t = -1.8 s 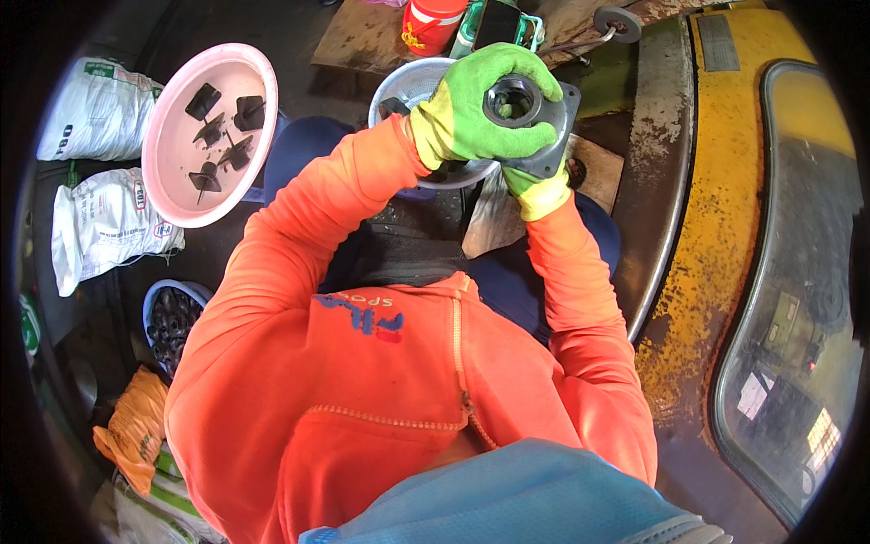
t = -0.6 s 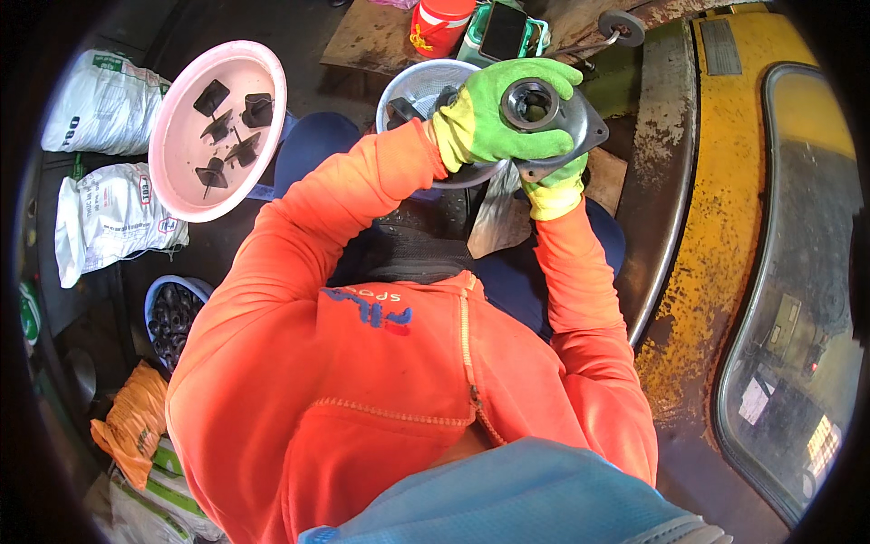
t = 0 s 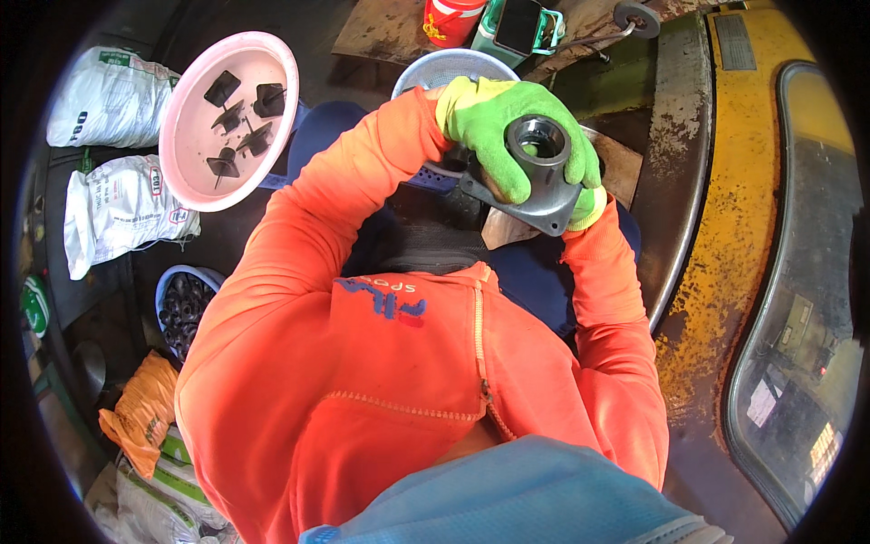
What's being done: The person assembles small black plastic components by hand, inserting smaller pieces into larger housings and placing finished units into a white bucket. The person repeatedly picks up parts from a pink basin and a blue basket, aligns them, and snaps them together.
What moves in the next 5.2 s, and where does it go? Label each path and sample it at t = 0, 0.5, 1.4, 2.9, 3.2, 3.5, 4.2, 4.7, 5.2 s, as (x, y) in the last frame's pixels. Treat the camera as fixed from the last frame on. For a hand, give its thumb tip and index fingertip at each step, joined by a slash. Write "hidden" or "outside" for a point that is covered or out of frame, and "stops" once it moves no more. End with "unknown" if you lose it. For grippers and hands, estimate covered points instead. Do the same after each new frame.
black plastic flanged housing: (536, 174) (573, 110) (577, 116) (566, 141) (534, 193) (586, 116) (555, 168) (534, 117) (510, 111)
left hand: (515, 201)/(574, 176) (582, 128)/(582, 78) (593, 133)/(585, 79) (564, 166)/(589, 127) (518, 225)/(566, 197) (564, 133)/(598, 73) (547, 197)/(587, 163) (529, 156)/(572, 117) (526, 41)/(567, 77)
right hand: (501, 177)/(504, 119) (540, 100)/(546, 81) (533, 107)/(540, 80) (521, 154)/(527, 114) (512, 194)/(513, 142) (527, 124)/(543, 83) (513, 196)/(516, 138) (539, 127)/(517, 103) (556, 89)/(560, 75)

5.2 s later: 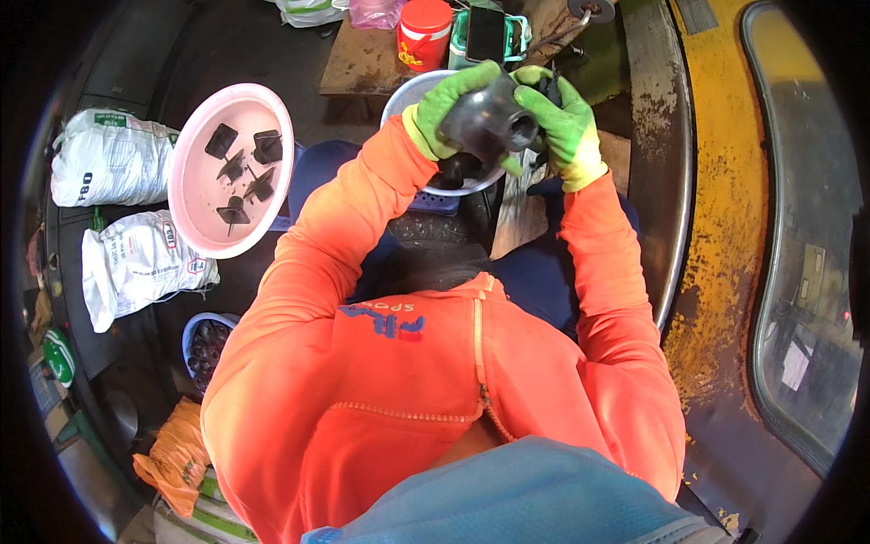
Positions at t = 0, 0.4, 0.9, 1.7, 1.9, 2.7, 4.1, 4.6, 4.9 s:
black plastic flanged housing: (487, 122) (469, 95) (462, 99) (472, 86) (480, 85) (506, 93) (469, 89) (480, 87) (489, 80)
small trimming knife: (552, 90) (529, 97) (512, 103) (497, 116) (506, 120) (568, 107) (502, 111) (501, 119) (521, 100)
left hand: (486, 53)/(533, 78) (462, 39)/(517, 67) (453, 44)/(504, 59) (468, 82)/(493, 22) (483, 106)/(486, 19) (480, 94)/(515, 37) (454, 81)/(493, 25) (482, 114)/(486, 32) (497, 106)/(495, 32)
right hand: (525, 93)/(527, 78) (542, 107)/(533, 91) (518, 116)/(513, 90) (501, 123)/(481, 123) (511, 126)/(488, 134) (545, 107)/(540, 90) (506, 123)/(497, 107) (506, 125)/(483, 132) (546, 103)/(516, 110)

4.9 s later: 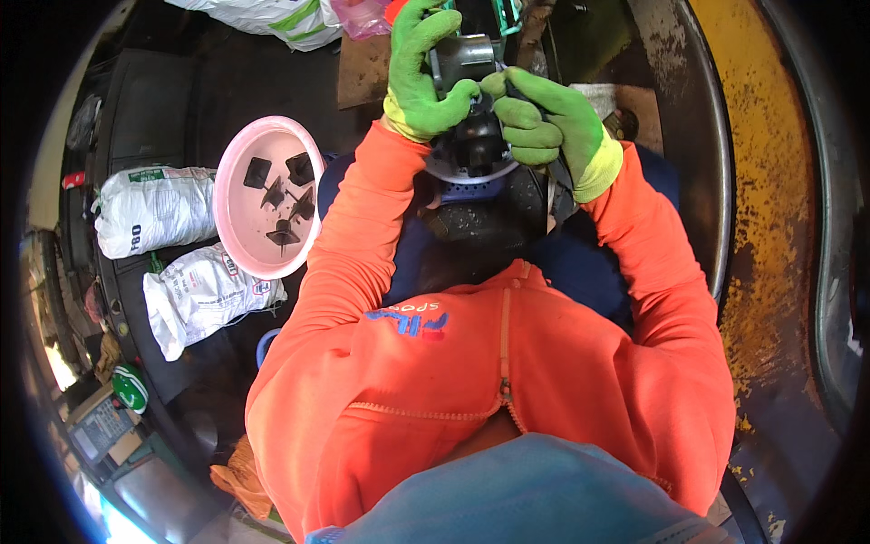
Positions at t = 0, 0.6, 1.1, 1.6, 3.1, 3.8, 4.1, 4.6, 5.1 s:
black plastic flanged housing: (459, 61) (271, 194) (372, 338) hidden hidden hidden hidden hidden hidden
black plastic flanged housing: hidden hidden hidden hidden (486, 111) (512, 67) (509, 76) (513, 79) (520, 85)
small trimming knife: (503, 71) hidden hidden (566, 108) (545, 58) hidden hidden hidden hidden
left hand: (478, 85)/(447, 12) (253, 210)/(247, 191) (370, 337)/(372, 337) (352, 351)/(352, 348) (494, 99)/(473, 77) (527, 72)/(491, 34) (519, 86)/(502, 45) (524, 96)/(517, 50) (530, 100)/(519, 55)
right hand: (531, 67)/(501, 83) (509, 38)/(490, 54) (526, 60)/(526, 74) (540, 66)/(534, 82) (552, 67)/(555, 61) (474, 71)/(472, 53) (466, 107)/(465, 72) (481, 113)/(474, 70) (484, 120)/(475, 82)

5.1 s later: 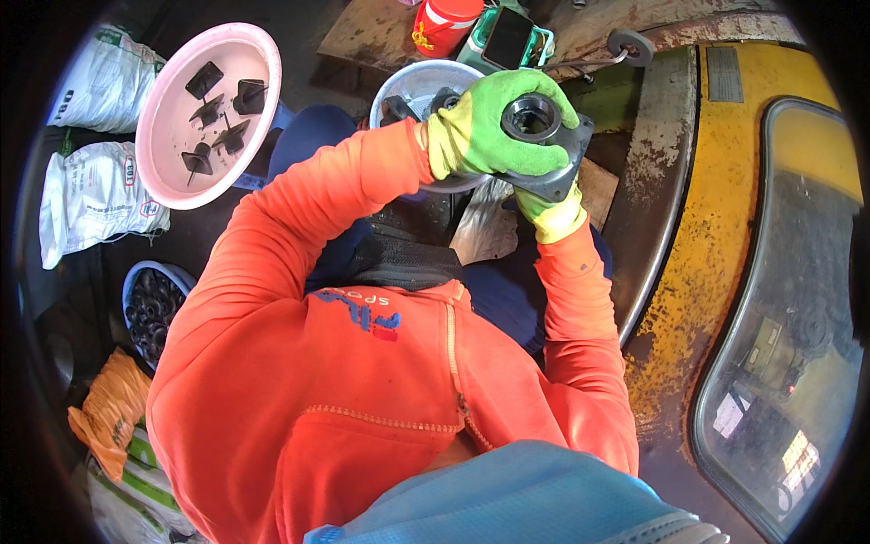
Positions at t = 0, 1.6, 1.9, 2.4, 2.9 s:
black plastic flanged housing: (546, 140) (535, 165) (520, 177) (560, 139) (544, 143)
left hand: (552, 159)/(565, 118) (537, 185)/(564, 147) (511, 206)/(556, 174) (521, 151)/(585, 98) (553, 162)/(568, 122)
right hand: (490, 147)/(504, 111) (489, 179)/(504, 136) (498, 198)/(500, 150) (502, 139)/(522, 101) (495, 146)/(515, 102)

